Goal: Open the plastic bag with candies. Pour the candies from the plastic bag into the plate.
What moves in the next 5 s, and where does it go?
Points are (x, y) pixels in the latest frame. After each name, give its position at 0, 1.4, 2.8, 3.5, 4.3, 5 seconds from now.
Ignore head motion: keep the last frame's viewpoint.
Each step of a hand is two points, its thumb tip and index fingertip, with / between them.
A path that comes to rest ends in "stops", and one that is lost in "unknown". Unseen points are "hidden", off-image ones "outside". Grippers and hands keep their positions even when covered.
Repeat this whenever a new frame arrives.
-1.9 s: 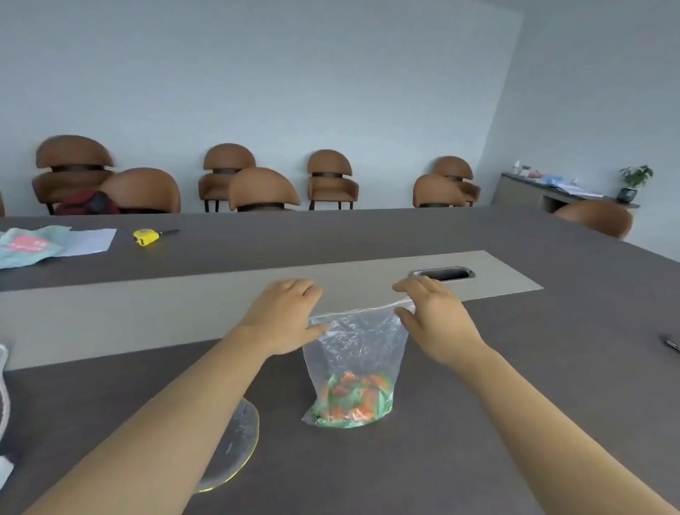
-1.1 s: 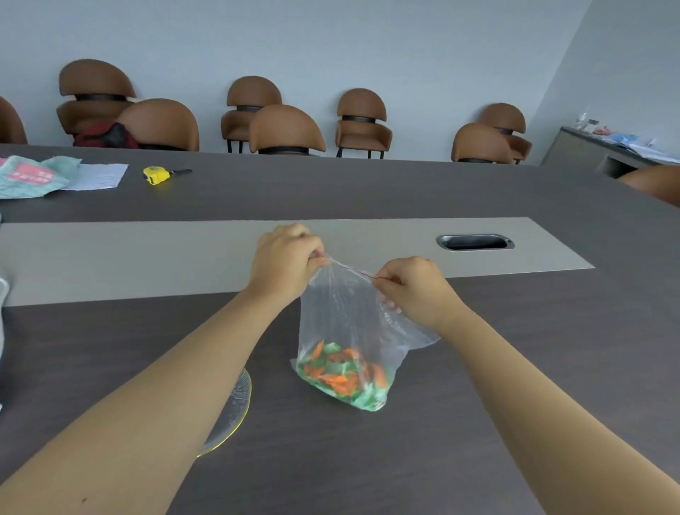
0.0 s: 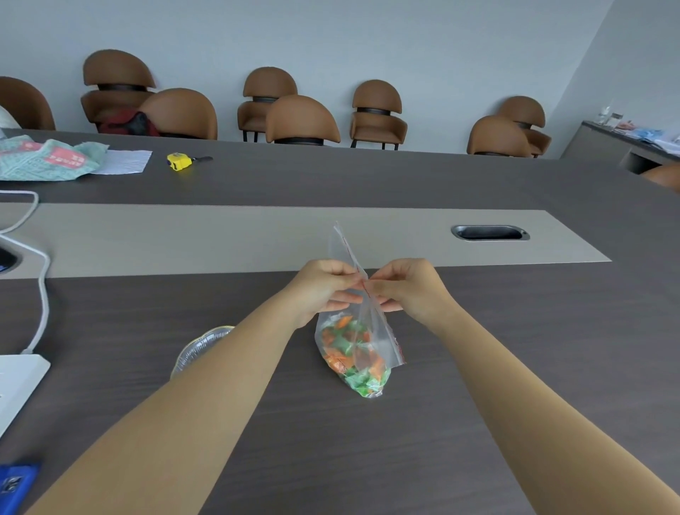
clear plastic zip bag: (356, 324) (336, 312) (338, 347) (228, 418) (232, 431) (228, 412)
orange and green wrapped candies: (353, 355) (327, 365) (335, 397) (225, 486) (231, 492) (228, 449)
left hand: (363, 276)/(366, 279) (349, 316)/(326, 269) (309, 325)/(304, 349) (196, 371)/(200, 392) (208, 472)/(207, 465) (190, 418)/(206, 423)
right hand: (360, 285)/(367, 287) (378, 266)/(382, 271) (373, 305)/(386, 325) (257, 401)/(269, 383) (254, 454)/(257, 461) (252, 413)/(238, 421)

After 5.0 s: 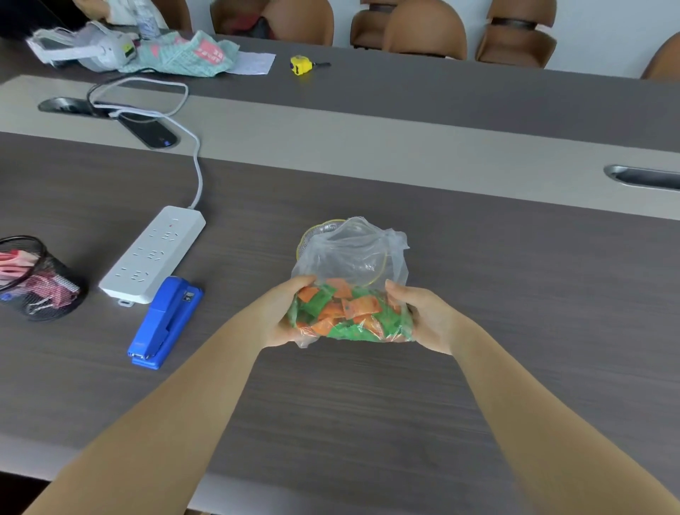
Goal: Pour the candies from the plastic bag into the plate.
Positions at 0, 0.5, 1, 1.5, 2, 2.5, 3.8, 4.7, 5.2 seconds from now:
clear plastic zip bag: (353, 282) (352, 268) (352, 257) (350, 250) (352, 242) (346, 236) (349, 220) (338, 207) (347, 171)
orange and green wrapped candies: (350, 312) (353, 299) (355, 285) (352, 274) (353, 267) (344, 264) (345, 252) (341, 254) (335, 254)
left hand: (321, 279)/(331, 288) (326, 267)/(333, 281) (332, 274)/(339, 276) (324, 256)/(330, 256) (322, 249)/(327, 247) (314, 225)/(310, 229) (315, 180)/(296, 183) (305, 142)/(274, 145) (310, 103)/(286, 100)
right hand: (376, 287)/(361, 292) (378, 279)/(366, 288) (377, 276)/(369, 278) (376, 272)/(365, 268) (391, 253)/(386, 257) (389, 225)/(393, 223) (392, 186)/(397, 187) (388, 163)/(394, 158) (402, 126)/(414, 118)

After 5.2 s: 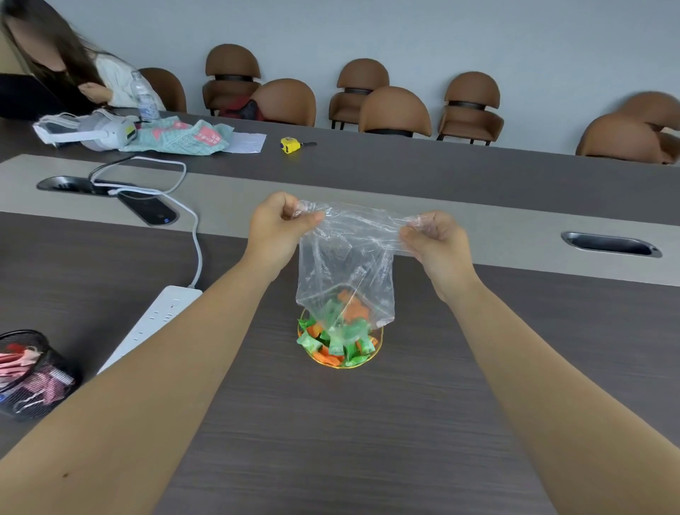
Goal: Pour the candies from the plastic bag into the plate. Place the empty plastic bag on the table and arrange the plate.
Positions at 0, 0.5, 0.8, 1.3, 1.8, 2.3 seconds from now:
clear plastic zip bag: (348, 260) (447, 305) (463, 359) (485, 355) (496, 358) (496, 358)
gold-rimmed glass plate: (340, 333) (340, 333) (340, 333) (340, 333) (342, 330) (347, 284)
orange and green wrapped candies: (339, 332) (339, 332) (339, 332) (339, 332) (339, 330) (346, 284)
left hand: (320, 212)/(302, 214) (434, 322)/(419, 303) (454, 432)/(443, 386) (426, 395)/(412, 344) (322, 359)/(297, 312) (335, 309)/(314, 274)
right hand: (398, 230)/(410, 227) (507, 316)/(505, 314) (528, 418)/(516, 408) (508, 399)/(509, 361) (356, 360)/(380, 324) (362, 308)/(382, 283)

